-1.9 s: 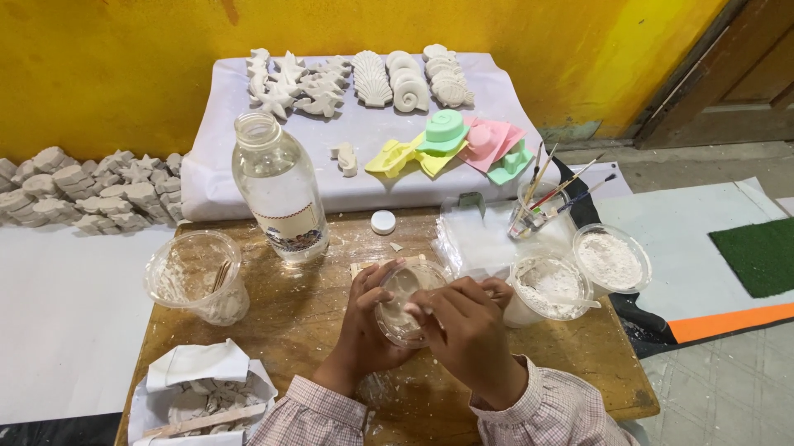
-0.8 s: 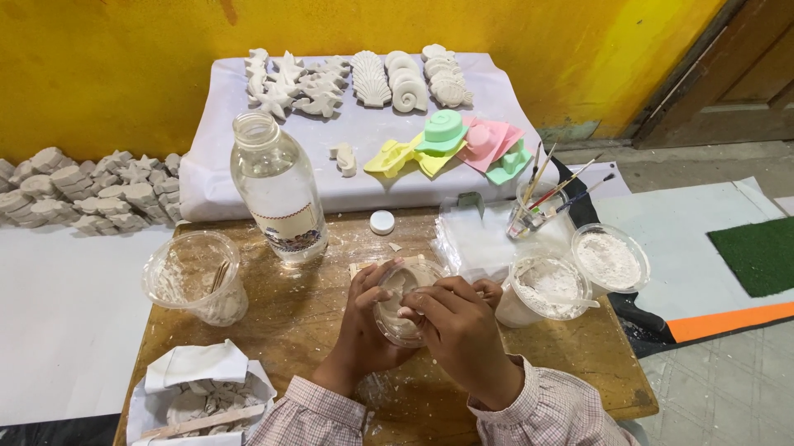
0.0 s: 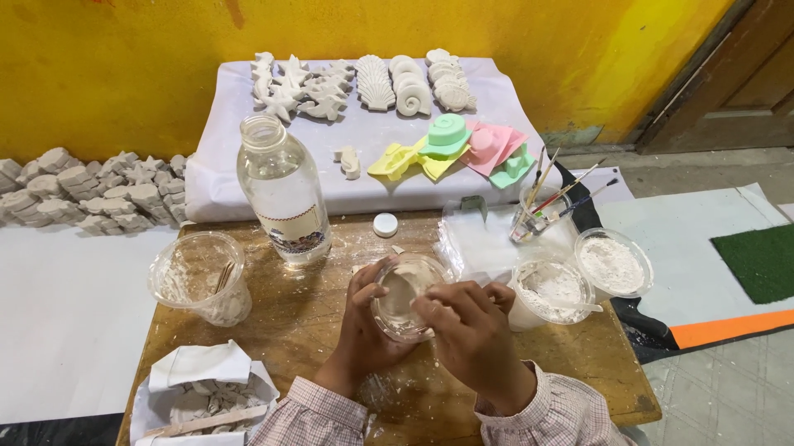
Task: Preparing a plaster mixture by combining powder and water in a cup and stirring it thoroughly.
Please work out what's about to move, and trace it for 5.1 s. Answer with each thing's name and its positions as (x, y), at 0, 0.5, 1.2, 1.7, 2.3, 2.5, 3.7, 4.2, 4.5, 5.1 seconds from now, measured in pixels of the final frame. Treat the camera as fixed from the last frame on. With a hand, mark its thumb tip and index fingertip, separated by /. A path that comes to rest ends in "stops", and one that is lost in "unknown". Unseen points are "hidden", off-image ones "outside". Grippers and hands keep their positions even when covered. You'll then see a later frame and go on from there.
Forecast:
clear plastic mixing cup with wet plaster: (407, 300) (408, 307) (352, 348) (325, 420) (357, 423) (362, 425) (364, 427) (335, 403) (313, 399) (330, 379)
clear plastic stirring spoon: (413, 291) (409, 308) (363, 367) (326, 414) (364, 391) (378, 398) (383, 398) (336, 364) (310, 364) (322, 344)
clear water bottle with label: (284, 197) (284, 197) (284, 197) (276, 214) (347, 256) (356, 259) (361, 268) (318, 242) (270, 207) (271, 200)
left hand: (432, 333)/(388, 293) (435, 338)/(394, 299) (391, 358)/(314, 342) (336, 431)/(262, 403) outside/(320, 376) outside/(339, 364) outside/(336, 358) (374, 441)/(281, 384) (361, 420)/(259, 395) (376, 397)/(275, 382)
right hand: (432, 304)/(417, 309) (422, 312)/(418, 310) (418, 255)/(425, 217) (255, 254)/(301, 163) (328, 287)/(369, 224) (336, 287)/(379, 228) (359, 289)/(395, 254) (291, 275)/(337, 207) (242, 242)/(291, 169) (329, 221)/(350, 172)

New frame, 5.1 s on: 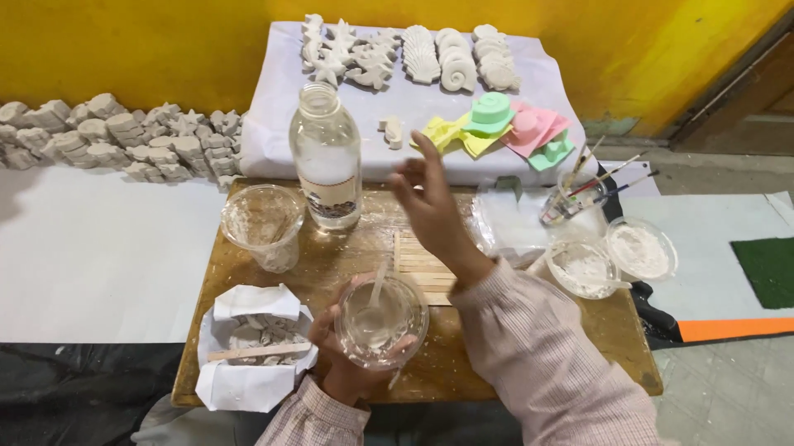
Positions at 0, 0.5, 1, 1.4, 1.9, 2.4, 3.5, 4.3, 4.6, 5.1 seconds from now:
clear plastic mixing cup with wet plaster: (381, 321) (433, 242) (441, 250) (442, 251) stops
clear plastic stirring spoon: (376, 291) (449, 234) (440, 243) (444, 249) (465, 260) (449, 249) (452, 262) (444, 244) (456, 251) (449, 253)
left hand: (417, 342)/(338, 317) (460, 271)/(412, 221) (456, 279)/(428, 233) (457, 282)/(432, 235) (461, 279)/(431, 239) (464, 280)/(436, 240) (463, 280)/(435, 243) (463, 280)/(435, 239) stops
right hand: (391, 183)/(409, 140) (458, 239)/(456, 225) (441, 256)/(443, 250) (446, 263)/(447, 261) (475, 261)/(468, 261) (458, 257)/(447, 264) (458, 260)/(456, 263) (462, 254)/(447, 257) (458, 264)/(456, 265) (455, 259)/(452, 262)

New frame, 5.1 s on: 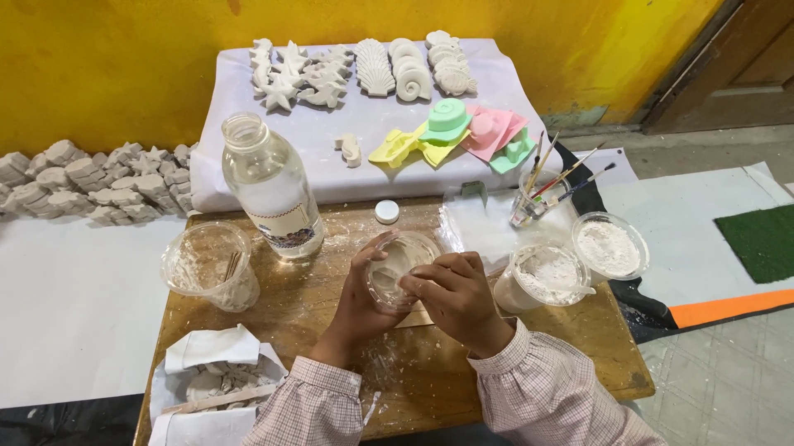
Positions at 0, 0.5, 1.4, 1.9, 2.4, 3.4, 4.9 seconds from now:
clear plastic stirring spoon: (402, 275) (406, 273) (398, 265) (407, 281) (400, 277) (423, 285) (405, 270)
right hand: (408, 281)/(406, 284) (414, 279)/(407, 282) (414, 276)/(405, 282) (412, 284)/(410, 286) (408, 283)/(409, 285) (435, 281)/(427, 281) (415, 278)/(407, 285)

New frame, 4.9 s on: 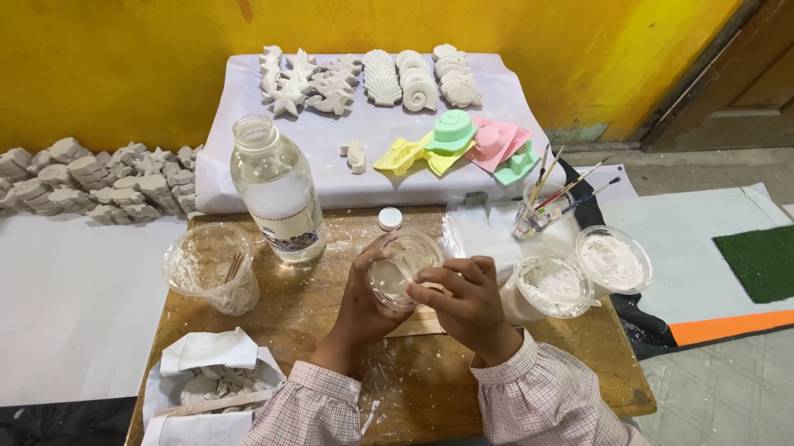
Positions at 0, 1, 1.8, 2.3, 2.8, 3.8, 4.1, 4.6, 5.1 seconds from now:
clear plastic stirring spoon: (409, 275) (420, 284) (411, 279) (420, 284) (409, 267) (404, 275) (410, 287) (409, 273) (435, 275)
right hand: (419, 284)/(411, 290) (431, 301)/(423, 301) (418, 285)/(415, 287) (434, 286)/(426, 285) (417, 281)/(409, 284) (414, 283)/(406, 287) (417, 283)/(411, 291) (416, 283)/(413, 286) (449, 280)/(438, 277)

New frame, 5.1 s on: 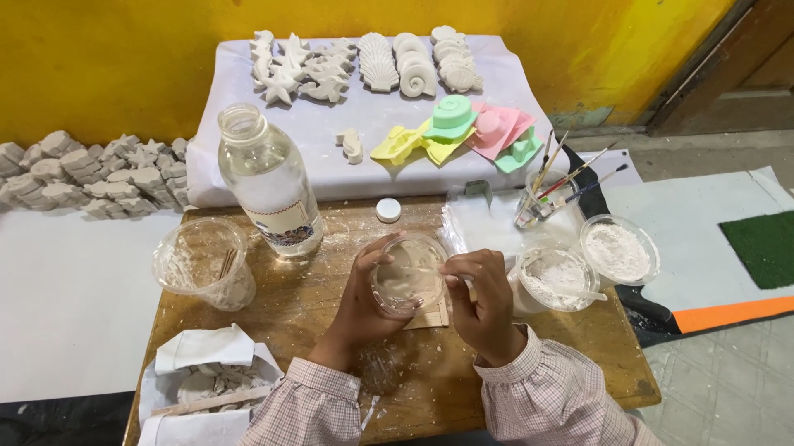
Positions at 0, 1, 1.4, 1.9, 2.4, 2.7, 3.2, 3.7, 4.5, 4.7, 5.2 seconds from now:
clear plastic mixing cup with wet plaster: (408, 273) (405, 274) (405, 274) (404, 273) (408, 274) (406, 273) (406, 277) (473, 311) (476, 320) stops
clear plastic stirring spoon: (434, 271) (412, 280) (423, 281) (409, 270) (418, 286) (409, 265) (421, 268) (500, 321) (502, 319) stops
clear plastic powder spoon: (578, 294) (578, 294) (578, 294) (578, 294) (578, 294) (578, 294) (578, 294) (583, 281) (597, 291) (623, 287) (631, 284)
left hand: (422, 309)/(393, 267) (422, 306)/(393, 267) (425, 306)/(394, 264) (425, 302)/(393, 264) (422, 308)/(392, 268) (426, 302)/(394, 264) (426, 310)/(393, 260) (481, 353)/(462, 276) (479, 364)/(464, 289) (482, 362)/(467, 287) (485, 364)/(466, 281)
right hand: (448, 276)/(437, 273) (421, 276)/(416, 281) (451, 277)/(437, 277) (418, 279)/(409, 283) (434, 284)/(427, 284) (421, 276)/(413, 282) (425, 309)/(435, 273) (578, 288)/(577, 286) (591, 298)/(588, 291) (630, 290)/(623, 287) (691, 297)/(679, 296)

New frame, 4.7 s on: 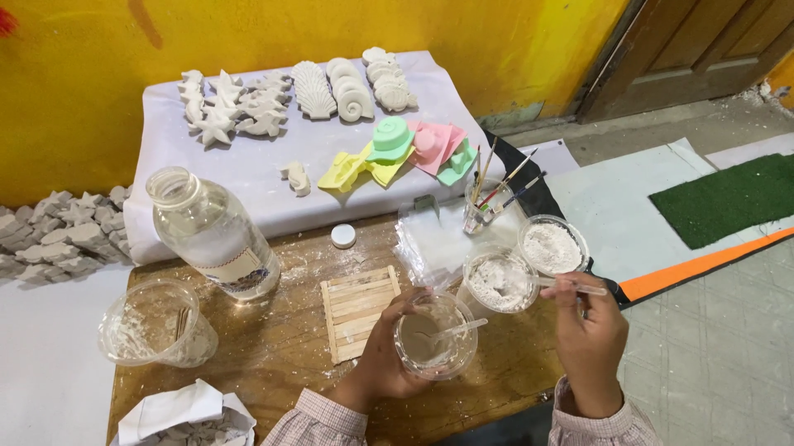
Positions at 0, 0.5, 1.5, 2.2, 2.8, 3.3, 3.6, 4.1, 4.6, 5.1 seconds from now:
clear plastic mixing cup with wet plaster: (434, 334) (436, 333) (437, 333) (400, 315) (353, 293) (349, 288) (353, 284) (359, 286) stops
clear plastic stirring spoon: (458, 330) (458, 325) (433, 338) (429, 304) (372, 310) (352, 289) (354, 276) (368, 292) (363, 302) (355, 287)
clear plastic powder spoon: (555, 284) (562, 278) (508, 340) (517, 292) stops
left hand: (445, 374)/(421, 306) (447, 375)/(419, 301) (448, 373)/(420, 301) (427, 346)/(377, 302) (381, 310)/(330, 296) (378, 306)/(328, 287) (378, 308)/(332, 288) (383, 311)/(338, 292) stops
right hand: (562, 285)/(557, 281) (612, 282)/(604, 281) (544, 361)/(539, 355) (526, 319)/(554, 283) (358, 307)/(351, 299) (354, 293)/(353, 287) (363, 291)/(358, 293) (372, 297)/(371, 297) (368, 305)/(368, 303) (364, 296)/(360, 298)

